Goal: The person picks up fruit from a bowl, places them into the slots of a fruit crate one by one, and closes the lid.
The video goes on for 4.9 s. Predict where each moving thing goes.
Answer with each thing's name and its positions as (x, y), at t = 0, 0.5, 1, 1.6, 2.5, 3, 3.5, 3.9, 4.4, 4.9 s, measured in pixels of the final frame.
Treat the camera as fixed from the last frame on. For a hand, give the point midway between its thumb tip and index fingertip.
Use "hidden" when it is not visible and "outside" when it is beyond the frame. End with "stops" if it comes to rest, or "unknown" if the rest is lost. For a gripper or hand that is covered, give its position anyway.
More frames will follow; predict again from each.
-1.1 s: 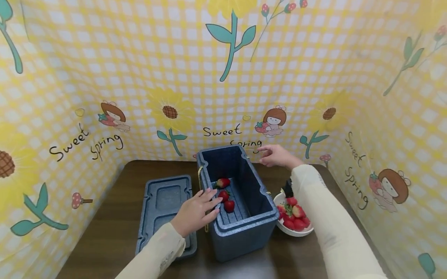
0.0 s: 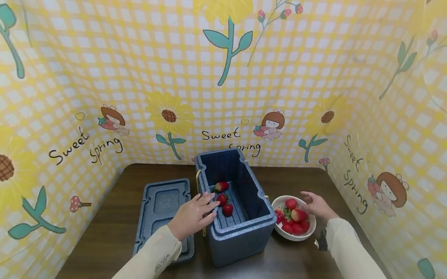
strawberry with yellow top and green stem: (298, 215) (298, 215) (295, 214) (289, 205) (274, 177) (267, 168) (258, 163) (251, 159) (249, 152) (238, 149)
right hand: (292, 200) (289, 211) (281, 215) (277, 206) (263, 176) (256, 168) (249, 162) (242, 158) (240, 152) (228, 148)

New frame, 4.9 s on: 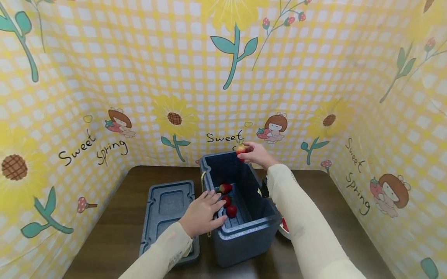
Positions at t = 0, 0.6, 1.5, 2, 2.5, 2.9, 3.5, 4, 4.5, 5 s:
strawberry with yellow top and green stem: (243, 150) (229, 154) (224, 161) (222, 167) (221, 169) hidden hidden hidden hidden hidden
right hand: (233, 149) (218, 154) (215, 161) (214, 167) (212, 170) (212, 168) (255, 157) (287, 186) (287, 207) (283, 219)

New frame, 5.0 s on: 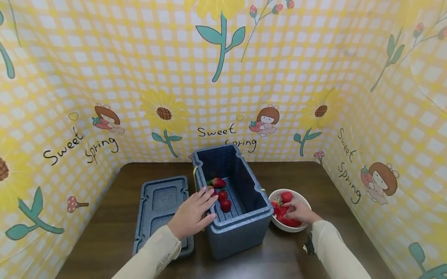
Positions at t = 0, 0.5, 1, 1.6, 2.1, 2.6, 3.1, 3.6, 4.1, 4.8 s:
red strawberry: (282, 211) (282, 211) (279, 213) (281, 206) (282, 182) (282, 172) (273, 169) (255, 158) (247, 153) (231, 151)
right hand: (275, 211) (272, 214) (268, 216) (271, 208) (272, 182) (273, 172) (264, 168) (246, 159) (239, 154) (223, 151)

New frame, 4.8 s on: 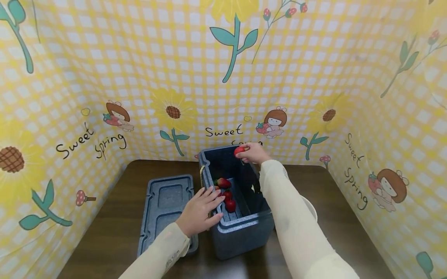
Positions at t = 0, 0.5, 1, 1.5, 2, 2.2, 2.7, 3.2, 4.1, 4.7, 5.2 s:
red strawberry: (240, 152) (232, 155) (228, 166) (228, 169) (226, 169) (223, 189) stops
right hand: (230, 151) (223, 155) (218, 166) (219, 169) (220, 165) (220, 161) (247, 151) (276, 169) (273, 200) (273, 208) (269, 210)

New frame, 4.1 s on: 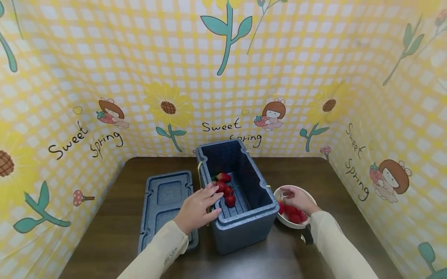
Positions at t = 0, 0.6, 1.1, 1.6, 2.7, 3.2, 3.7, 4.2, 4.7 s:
large strawberry with pale top: (281, 207) (282, 203) (282, 202) (286, 193) (279, 170) (268, 157) (253, 155) (237, 151) (229, 147)
right hand: (273, 195) (273, 202) (268, 204) (276, 191) (269, 166) (258, 155) (243, 151) (227, 148) (220, 144)

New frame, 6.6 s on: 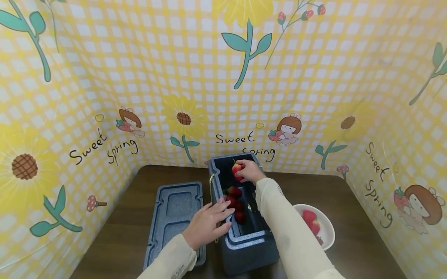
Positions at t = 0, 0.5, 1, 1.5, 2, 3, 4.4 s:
large strawberry with pale top: (237, 170) (236, 201) stops
red strawberry: (305, 227) (305, 227) (305, 227) (305, 227) (305, 227) (298, 225) (300, 204)
right hand: (228, 168) (240, 157) (290, 166) (297, 190) (296, 214) (286, 225) (288, 205)

